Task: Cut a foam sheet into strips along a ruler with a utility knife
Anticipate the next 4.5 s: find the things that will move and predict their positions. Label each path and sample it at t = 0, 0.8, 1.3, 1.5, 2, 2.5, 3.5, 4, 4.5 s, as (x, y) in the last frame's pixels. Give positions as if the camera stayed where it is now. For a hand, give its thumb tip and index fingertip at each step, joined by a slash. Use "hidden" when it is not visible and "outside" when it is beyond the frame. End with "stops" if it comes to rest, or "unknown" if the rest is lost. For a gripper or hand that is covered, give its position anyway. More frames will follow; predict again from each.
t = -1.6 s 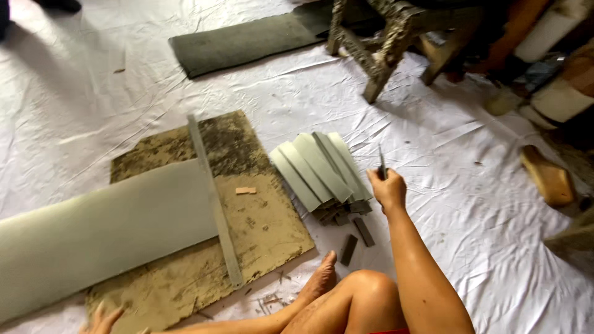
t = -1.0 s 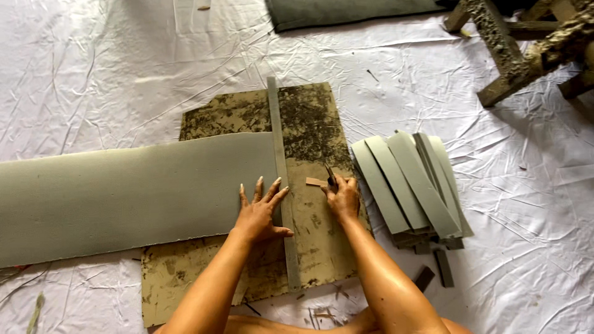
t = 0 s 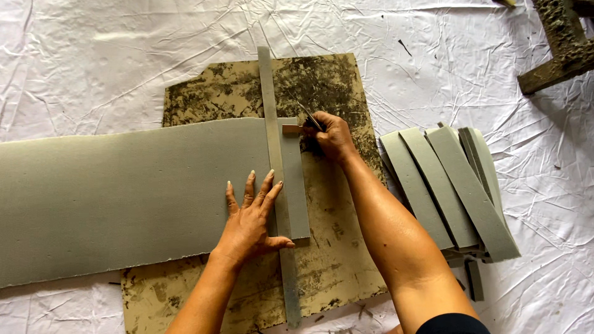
utility knife: (312, 119) (305, 120) (323, 187) (316, 206) (310, 210) (311, 209) (277, 141) (301, 292) (318, 230)
small tan spacer piece: (293, 129) (291, 130) (303, 192) (302, 216) (299, 219) (298, 217) (311, 204) (317, 199) (317, 199)
left hand: (293, 249)/(280, 184) (292, 252)/(281, 185) (285, 209)/(270, 153) (278, 192)/(272, 141) (281, 208)/(271, 142) (278, 216)/(271, 143) (273, 176)/(273, 144) (281, 219)/(274, 140) (273, 195)/(273, 150)
right hand: (305, 130)/(303, 125) (302, 128)/(302, 125) (318, 193)/(312, 186) (323, 219)/(317, 213) (322, 222)/(314, 214) (323, 219)/(315, 211) (280, 155)/(278, 125) (308, 320)/(311, 278) (304, 234)/(310, 238)

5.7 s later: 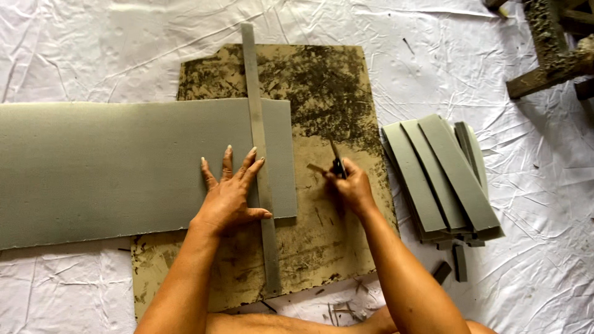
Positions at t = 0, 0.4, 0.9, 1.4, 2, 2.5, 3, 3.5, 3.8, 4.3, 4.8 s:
utility knife: (338, 161) (313, 99) (301, 95) (299, 96) (303, 103) (309, 189) (303, 189) (302, 189) (315, 148) (299, 104) (299, 107)
small tan spacer piece: (317, 170) (290, 111) (284, 114) (284, 113) (285, 113) (290, 199) (288, 199) (288, 199) (294, 153) (284, 117) (283, 117)
left hand: (270, 220)/(262, 163) (272, 223)/(266, 163) (273, 225)/(267, 163) (274, 224)/(267, 163) (275, 223)/(267, 162) (267, 178)/(265, 122) (268, 186)/(264, 120) stops
right hand: (324, 178)/(329, 173) (298, 114)/(301, 110) (297, 111)/(296, 106) (296, 110)/(295, 106) (299, 115)/(299, 112) (311, 206)/(305, 196) (304, 201)/(303, 199) (304, 201)/(302, 198) (311, 160)/(307, 154) (296, 117)/(298, 114) (297, 116)/(297, 112)

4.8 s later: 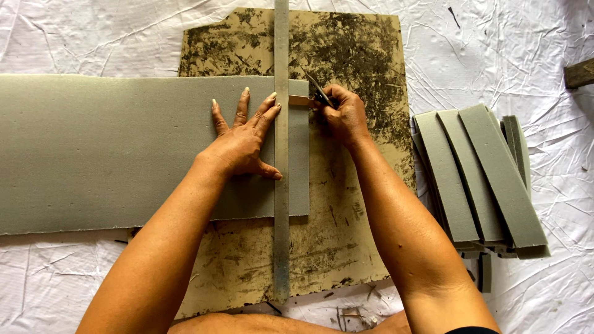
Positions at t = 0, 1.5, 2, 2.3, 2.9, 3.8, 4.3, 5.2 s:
utility knife: (319, 91) (286, 112) (309, 251) (306, 191) (541, 205) (337, 107) (339, 94) (302, 81)
long metal ruler: (281, 148) (279, 150) (282, 150) (279, 155) (283, 158) (248, 151) (250, 154) (258, 155)
large grey foam sheet: (152, 150) (152, 150) (152, 150) (152, 150) (152, 150) (124, 156) stops
small tan spacer piece: (301, 101) (324, 102) (324, 102) (324, 102) (324, 102) (318, 115) (311, 104) (281, 91)
grey foam strip: hidden hidden (299, 151) (294, 152) (484, 191) (470, 185) stops
left hand: (278, 182)/(276, 107) (269, 144)/(283, 112) (283, 189)/(282, 106) (276, 143)/(289, 109) (286, 202)/(286, 134) (257, 198)/(252, 126) (260, 201)/(251, 125) (260, 205)/(257, 129)
right hand: (316, 101)/(317, 96) (287, 137)/(292, 98) (308, 275)/(314, 247) (296, 192)/(311, 185) (492, 215)/(528, 215) (321, 111)/(330, 116) (319, 106)/(325, 99) (294, 93)/(295, 89)

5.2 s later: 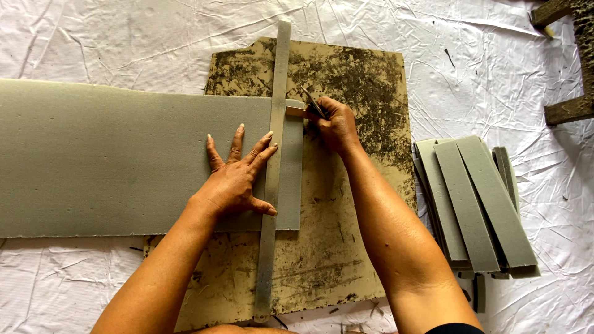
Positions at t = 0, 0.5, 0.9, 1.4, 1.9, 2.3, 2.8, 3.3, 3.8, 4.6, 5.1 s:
utility knife: (316, 105) (314, 106) (313, 197) (308, 200) (308, 200) (320, 114) (312, 108) (310, 108) (339, 115) (282, 133) (294, 269)
small tan spacer piece: (297, 112) (297, 113) (295, 204) (292, 208) (292, 207) (301, 125) (295, 119) (294, 118) (318, 118) stops
left hand: (273, 217)/(275, 146) (275, 219)/(275, 148) (269, 222)/(275, 149) (270, 221)/(276, 149) (272, 222)/(276, 148) (272, 223)/(273, 145) (271, 222)/(273, 144) (270, 222)/(273, 147) (275, 217)/(274, 146) (268, 188)/(275, 149) (274, 214)/(272, 143)
right hand: (308, 115)/(309, 112) (307, 118)/(310, 116) (313, 210)/(310, 204) (312, 215)/(306, 209) (313, 213)/(307, 206) (315, 130)/(313, 126) (310, 119)/(308, 115) (310, 120)/(307, 115) (330, 133)/(329, 126) (281, 157)/(284, 121) (295, 286)/(298, 261)

